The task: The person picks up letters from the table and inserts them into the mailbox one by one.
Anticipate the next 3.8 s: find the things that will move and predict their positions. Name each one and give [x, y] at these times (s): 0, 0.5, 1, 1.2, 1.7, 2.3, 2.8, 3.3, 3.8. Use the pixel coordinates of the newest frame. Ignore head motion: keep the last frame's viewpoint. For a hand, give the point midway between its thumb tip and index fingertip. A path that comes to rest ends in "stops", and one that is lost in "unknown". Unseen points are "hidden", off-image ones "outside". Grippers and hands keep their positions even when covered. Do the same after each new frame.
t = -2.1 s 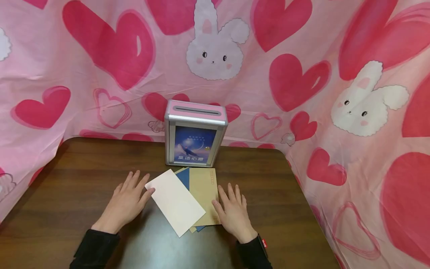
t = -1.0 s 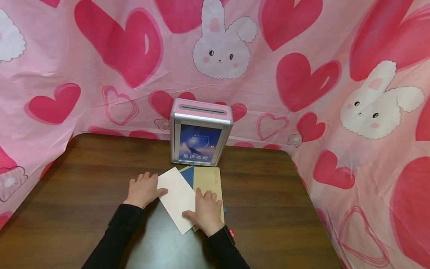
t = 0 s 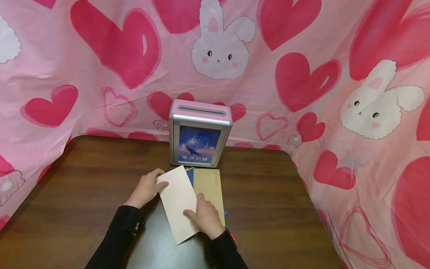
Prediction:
white envelope: [180, 204] [179, 199] [186, 183] [191, 175] [202, 163] [210, 141] [210, 102] [209, 95] [209, 95]
left hand: [162, 181] [164, 166] [169, 160] [174, 161] [180, 177] [188, 163] [188, 99] [185, 79] [190, 81]
right hand: [186, 209] [186, 206] [195, 192] [199, 183] [213, 156] [219, 129] [215, 106] [216, 106] [224, 84]

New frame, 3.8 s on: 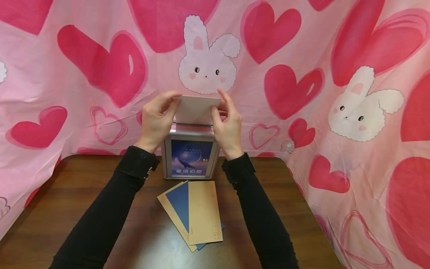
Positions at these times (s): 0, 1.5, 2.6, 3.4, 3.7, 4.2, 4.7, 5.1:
left hand: [178, 97] [173, 122] [163, 177] [183, 192] [190, 190] [193, 188] [193, 189] [190, 186]
right hand: [211, 97] [200, 126] [210, 200] [213, 226] [214, 228] [209, 233] stops

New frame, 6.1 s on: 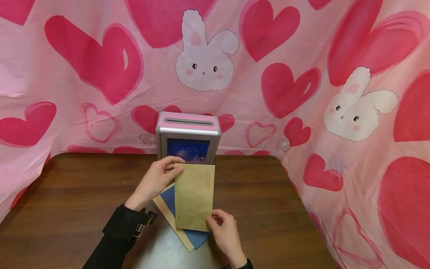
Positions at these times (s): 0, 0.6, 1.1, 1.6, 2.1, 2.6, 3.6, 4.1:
tan kraft envelope: [194, 197] [189, 186] [187, 175] [185, 133] [185, 110] [188, 100] [189, 120] hidden
left hand: [179, 168] [171, 174] [158, 192] [156, 149] [161, 102] [162, 78] [173, 119] [177, 125]
right hand: [202, 218] [199, 195] [197, 156] [196, 118] [196, 115] [198, 116] [199, 117] [201, 124]

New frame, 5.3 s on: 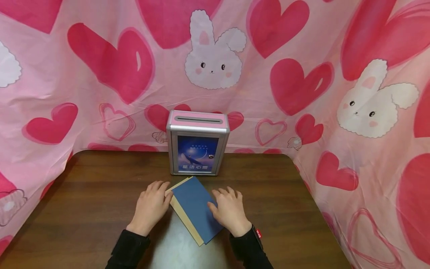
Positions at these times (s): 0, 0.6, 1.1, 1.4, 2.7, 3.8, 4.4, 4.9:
blue envelope: [198, 208] [198, 208] [198, 210] [200, 211] [199, 199] [198, 195] [202, 178] [202, 130]
left hand: [166, 190] [170, 197] [170, 195] [173, 193] [178, 177] [170, 216] [172, 203] [174, 139]
right hand: [207, 200] [206, 210] [209, 221] [210, 222] [209, 223] [207, 181] [212, 159] [210, 126]

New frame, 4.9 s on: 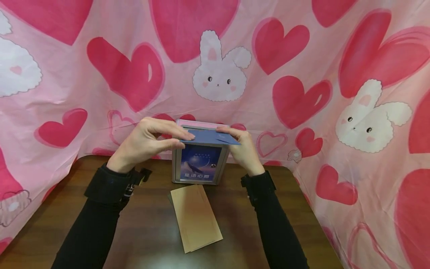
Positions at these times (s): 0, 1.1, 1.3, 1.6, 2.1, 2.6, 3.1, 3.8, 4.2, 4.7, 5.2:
blue envelope: [209, 137] [206, 114] [206, 118] [202, 123] [201, 128] [202, 131] hidden hidden hidden hidden hidden
left hand: [183, 144] [184, 101] [185, 107] [184, 117] [183, 124] [185, 130] [184, 136] [178, 181] [176, 193] [175, 197] [178, 198]
right hand: [215, 134] [224, 110] [221, 109] [216, 116] [214, 124] [213, 130] [210, 142] [208, 189] [201, 214] [197, 226] [199, 231]

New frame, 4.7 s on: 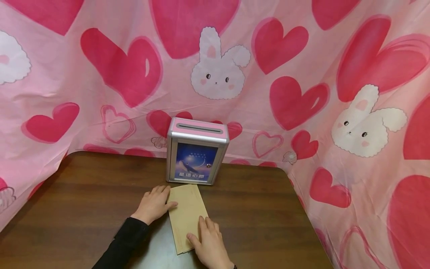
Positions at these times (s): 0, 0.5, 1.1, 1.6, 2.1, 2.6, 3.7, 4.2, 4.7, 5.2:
tan kraft envelope: [189, 217] [187, 220] [185, 219] [187, 209] [190, 202] [196, 189] [204, 137] [204, 117] [204, 124] hidden
left hand: [169, 197] [171, 198] [171, 186] [173, 182] [171, 177] [177, 187] [186, 149] [186, 110] [189, 118] [186, 128]
right hand: [190, 228] [192, 232] [193, 237] [194, 227] [195, 217] [201, 190] [211, 130] [211, 121] [217, 122] [212, 130]

